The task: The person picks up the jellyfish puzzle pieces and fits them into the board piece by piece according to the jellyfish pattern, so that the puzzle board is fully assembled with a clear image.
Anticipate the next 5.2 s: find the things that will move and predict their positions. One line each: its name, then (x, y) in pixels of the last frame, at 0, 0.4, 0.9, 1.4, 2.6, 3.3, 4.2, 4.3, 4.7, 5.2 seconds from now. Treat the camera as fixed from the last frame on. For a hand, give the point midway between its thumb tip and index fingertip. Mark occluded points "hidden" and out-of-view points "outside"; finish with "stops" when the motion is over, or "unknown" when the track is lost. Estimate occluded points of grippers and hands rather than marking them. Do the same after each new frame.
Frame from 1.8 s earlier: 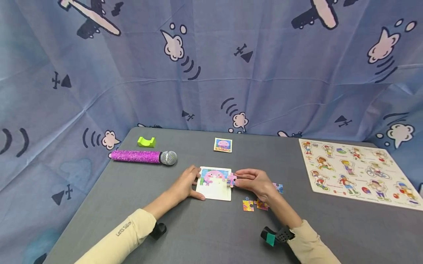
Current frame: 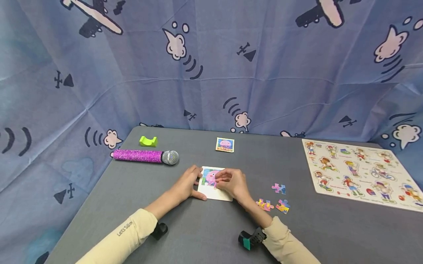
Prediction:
pink and blue puzzle piece: (279, 188) (279, 188) (279, 188) hidden (280, 186) (269, 183) (241, 182) (239, 182) (231, 182) (225, 182)
right hand: (223, 181) (224, 180) (242, 177) (261, 177) (291, 186) (281, 183) (253, 181) (250, 181) (243, 180) (236, 181)

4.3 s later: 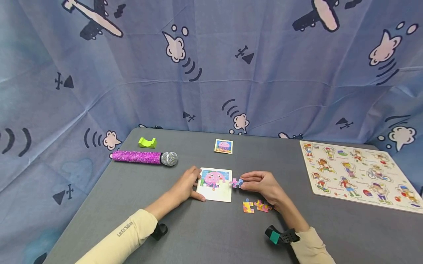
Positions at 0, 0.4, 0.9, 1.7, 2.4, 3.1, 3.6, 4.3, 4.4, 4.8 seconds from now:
pink and blue puzzle piece: (237, 183) (230, 183) (224, 183) stops
yellow corner puzzle piece: (249, 207) (249, 207) (249, 207) (249, 207) (249, 207) (249, 207) (246, 204) (244, 192) (241, 192) (228, 190)
right hand: (248, 182) (242, 181) (234, 182) (233, 182) (235, 181) (258, 203) (255, 201) (254, 193) (252, 193) (239, 190)

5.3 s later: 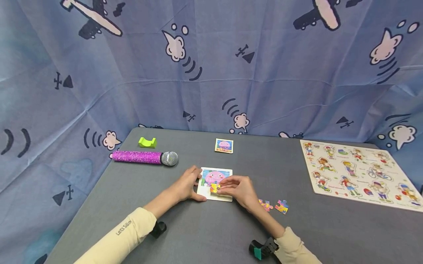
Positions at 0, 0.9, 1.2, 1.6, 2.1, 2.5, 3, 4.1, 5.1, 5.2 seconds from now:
yellow corner puzzle piece: (215, 188) (206, 190) stops
pink and yellow puzzle piece: (265, 205) (265, 205) (265, 205) (265, 205) (265, 205) (265, 205) (265, 205) (264, 205) (242, 195) (239, 195)
right hand: (226, 188) (216, 189) (215, 190) (216, 188) (213, 188) (217, 186) (235, 188) (272, 204) (253, 194) (250, 194)

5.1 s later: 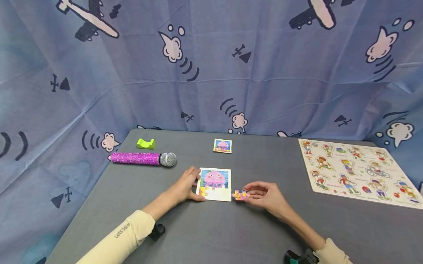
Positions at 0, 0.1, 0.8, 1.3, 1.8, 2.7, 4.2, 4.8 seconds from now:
pink and yellow puzzle piece: (241, 195) (237, 194) (223, 192) (215, 191) stops
right hand: (251, 194) (248, 193) (233, 191) (224, 191) (222, 191) (221, 190) (278, 198) (289, 205)

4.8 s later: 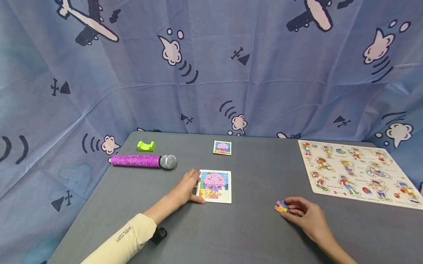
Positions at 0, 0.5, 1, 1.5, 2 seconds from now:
blue, yellow and pink puzzle piece: (282, 207) (281, 204) (267, 199) (252, 194) (234, 192)
right hand: (289, 206) (289, 205) (277, 197) (262, 194) (244, 191)

